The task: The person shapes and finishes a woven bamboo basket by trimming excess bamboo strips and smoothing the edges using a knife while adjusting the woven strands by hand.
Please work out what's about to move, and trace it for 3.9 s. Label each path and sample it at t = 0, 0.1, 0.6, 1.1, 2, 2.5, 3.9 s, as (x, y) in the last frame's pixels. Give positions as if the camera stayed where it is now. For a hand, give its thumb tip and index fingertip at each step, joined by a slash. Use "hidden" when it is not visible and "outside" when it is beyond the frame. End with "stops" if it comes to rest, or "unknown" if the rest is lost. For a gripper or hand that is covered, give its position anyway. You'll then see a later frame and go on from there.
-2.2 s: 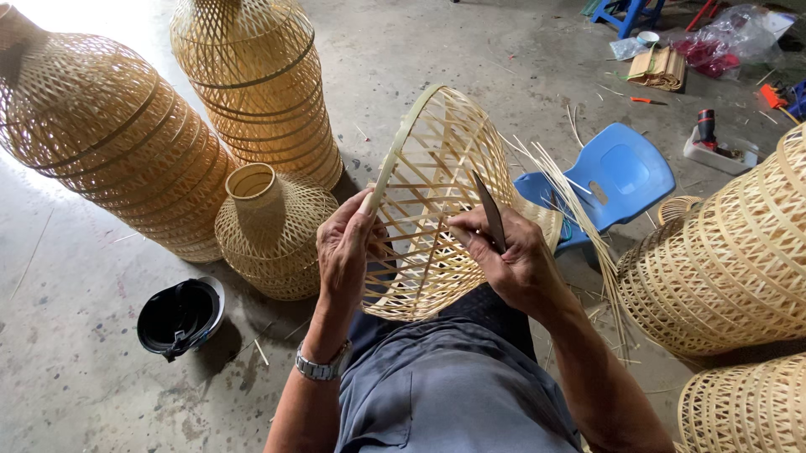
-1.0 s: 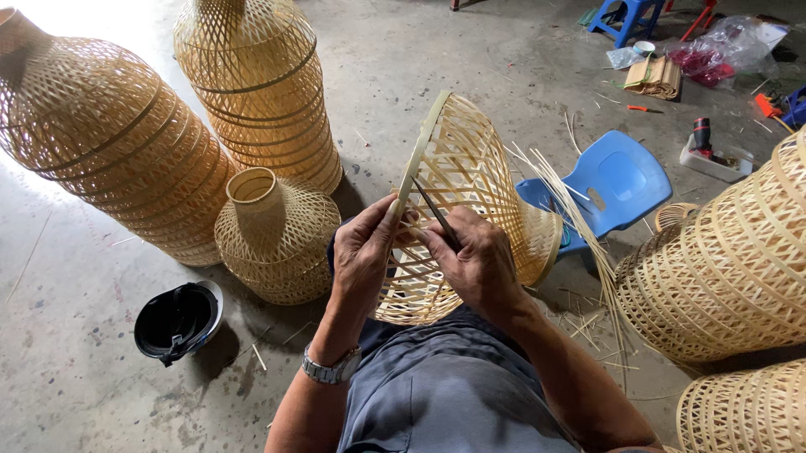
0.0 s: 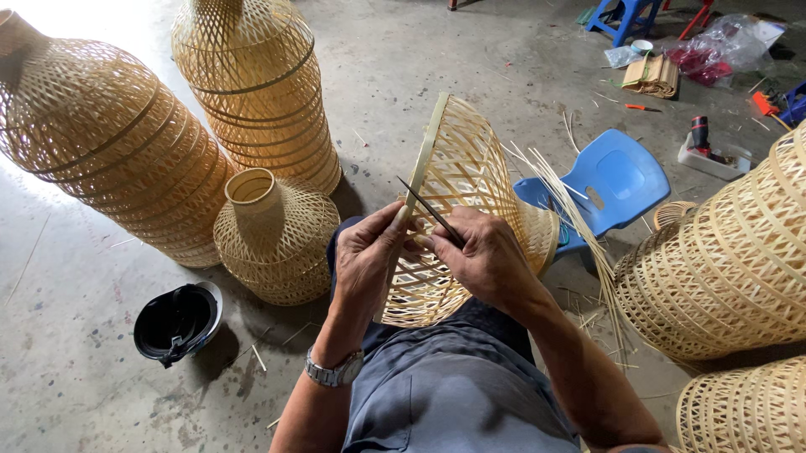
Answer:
funnel-shaped woven bamboo basket: (466, 198) (464, 198) (467, 197) (466, 198) (454, 254) (449, 265) (461, 247)
dark-bladed knife: (436, 215) (436, 213) (439, 210) (437, 211) (459, 148) (424, 187) (416, 127)
left hand: (399, 219)/(413, 204) (397, 217)/(413, 202) (401, 218)/(415, 203) (404, 219)/(419, 205) (398, 185)/(417, 167) (404, 198)/(414, 164) (392, 182)/(392, 180)
right hand: (428, 242)/(436, 243) (425, 243)/(432, 241) (428, 243)/(440, 245) (431, 237)/(443, 247) (450, 184)/(450, 176) (424, 208)/(423, 192) (417, 162)/(417, 147)

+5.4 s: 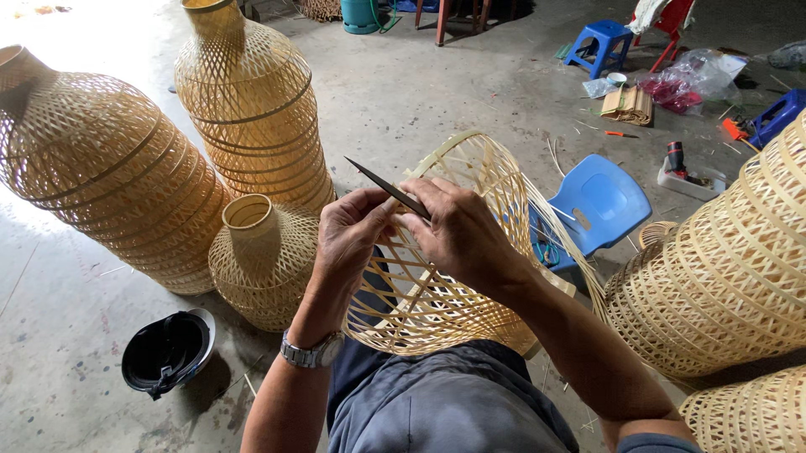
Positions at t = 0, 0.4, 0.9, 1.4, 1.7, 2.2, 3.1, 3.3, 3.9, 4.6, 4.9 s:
funnel-shaped woven bamboo basket: (441, 279) (435, 274) (442, 262) (440, 259) (438, 259) (437, 260) (438, 264) (438, 267) (439, 247) (435, 193) (425, 199)
dark-bladed knife: (397, 194) (401, 198) (419, 170) (420, 165) (417, 167) (416, 165) (418, 184) (413, 185) (576, 263) (559, 217) (552, 217)
left hand: (392, 201)/(400, 199) (389, 198)/(398, 195) (388, 188)/(395, 178) (388, 188)/(395, 180) (387, 190)/(395, 181) (388, 190)/(397, 177) (391, 192)/(402, 180) (390, 194)/(402, 181) (365, 209)/(378, 194) (359, 242)/(360, 225) (354, 238)/(350, 226)
right hand: (405, 220)/(403, 191) (413, 215)/(417, 180) (415, 200)/(411, 186) (415, 203)/(417, 193) (414, 204)/(415, 194) (414, 204)/(410, 196) (419, 204)/(421, 193) (419, 205)/(421, 190) (558, 266)/(572, 276) (522, 219)/(521, 224) (517, 220)/(515, 218)

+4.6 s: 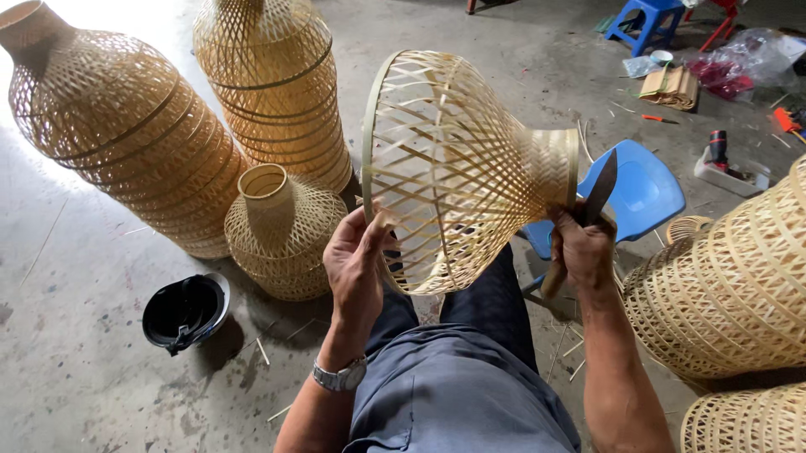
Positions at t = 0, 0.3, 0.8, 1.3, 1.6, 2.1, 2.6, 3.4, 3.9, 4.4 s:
funnel-shaped woven bamboo basket: (460, 174) (449, 180) (461, 192) (463, 195) (466, 200) stops
dark-bladed knife: (592, 205) (584, 205) (598, 215) (601, 224) (601, 233) (599, 239) (597, 241) (597, 235) (603, 241) (602, 243)
left hand: (378, 222)/(379, 204) (372, 216)/(369, 204) (375, 215)/(376, 203) (383, 221)/(380, 206) (395, 231)/(386, 214) (389, 233)/(383, 217) (381, 230)/(366, 213) (379, 220)/(358, 198) (372, 227)/(370, 198) (376, 230)/(366, 194)
right hand: (551, 206)/(549, 211) (545, 207)/(543, 204) (557, 215)/(556, 219) (559, 223)/(556, 227) (561, 235)/(557, 236) (560, 241)/(556, 249) (554, 245)/(552, 249) (553, 234)/(552, 242) (562, 244)/(556, 256) (560, 247)/(555, 247)

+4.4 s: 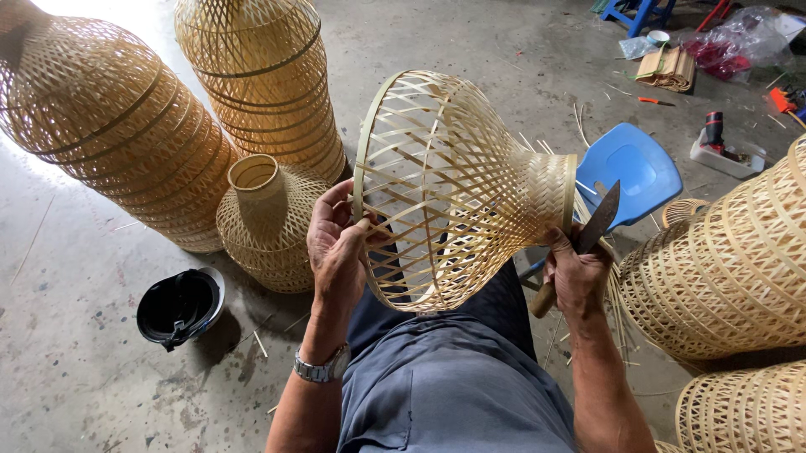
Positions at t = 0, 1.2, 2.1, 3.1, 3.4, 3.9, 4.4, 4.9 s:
funnel-shaped woven bamboo basket: (453, 191) (450, 192) (453, 179) (448, 155) (448, 152) (449, 156) (443, 165) (435, 188)
dark-bladed knife: (594, 226) (591, 231) (563, 229) (562, 196) (567, 197) (570, 201) (558, 213) (543, 227)
left hand: (365, 220)/(353, 183) (354, 193)/(363, 179) (338, 165)/(364, 151) (385, 185)/(350, 163) (390, 192)/(360, 165) (389, 195)/(347, 169) (393, 194)/(325, 168) (395, 200)/(315, 171)
right hand: (552, 232)/(547, 232) (545, 236)/(544, 234) (528, 233)/(533, 235) (527, 201)/(525, 204) (531, 204)/(530, 205) (530, 208)/(528, 215) (522, 217)/(520, 219) (509, 234)/(506, 240)

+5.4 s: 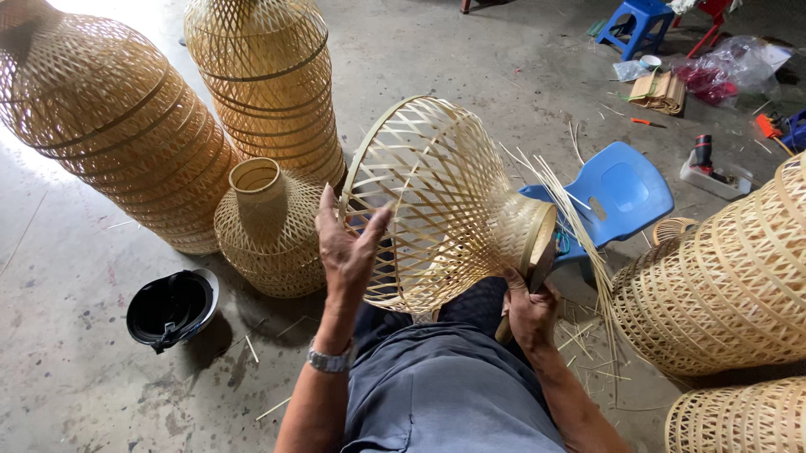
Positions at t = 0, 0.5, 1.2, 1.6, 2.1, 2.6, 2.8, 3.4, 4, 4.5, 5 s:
dark-bladed knife: (539, 271) (552, 273) (550, 275) (551, 275) (550, 276) (547, 276) (547, 275) (552, 272) (548, 274) (601, 271) (455, 262)
left hand: (388, 213)/(324, 187) (332, 182)/(368, 165) (376, 180)/(378, 183) (356, 176)/(370, 166) (356, 185)/(368, 178) (349, 179)/(366, 179) (351, 181)/(369, 179) (353, 246)/(379, 218) (347, 226)/(407, 195) (343, 223)/(379, 207) (365, 243)/(415, 215)
right hand: (507, 268)/(503, 278) (518, 274)/(513, 282) (514, 278)/(509, 278) (515, 279)/(509, 281) (515, 283)/(509, 283) (512, 280)/(508, 281) (512, 280)/(507, 278) (517, 277)/(513, 283) (517, 282)/(511, 288) (564, 265)/(568, 246) (440, 282)/(453, 217)

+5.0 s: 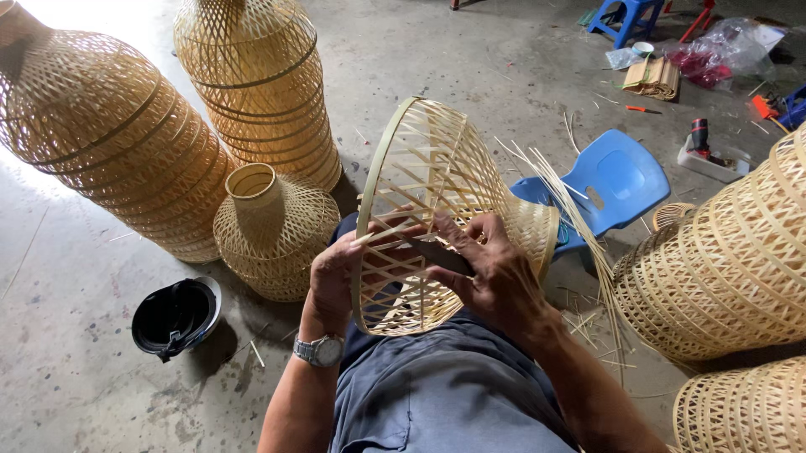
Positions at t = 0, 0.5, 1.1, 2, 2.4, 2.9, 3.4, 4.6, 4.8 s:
dark-bladed knife: (447, 259) (444, 276) (476, 258) (479, 238) (483, 239) (473, 241) (497, 236) (491, 262) (473, 266)
left hand: (356, 244)/(406, 214) (355, 251)/(399, 230) (378, 245)/(388, 233) (386, 256)/(390, 234) (383, 254)/(388, 230) (383, 257)/(388, 229) (380, 255)/(385, 227) stops
right hand: (434, 280)/(443, 214) (444, 284)/(441, 226) (452, 255)/(449, 228) (454, 256)/(450, 242) (455, 257)/(449, 240) (446, 269)/(449, 242) (460, 251)/(459, 239) (452, 273)/(456, 249) (444, 277)/(447, 254)

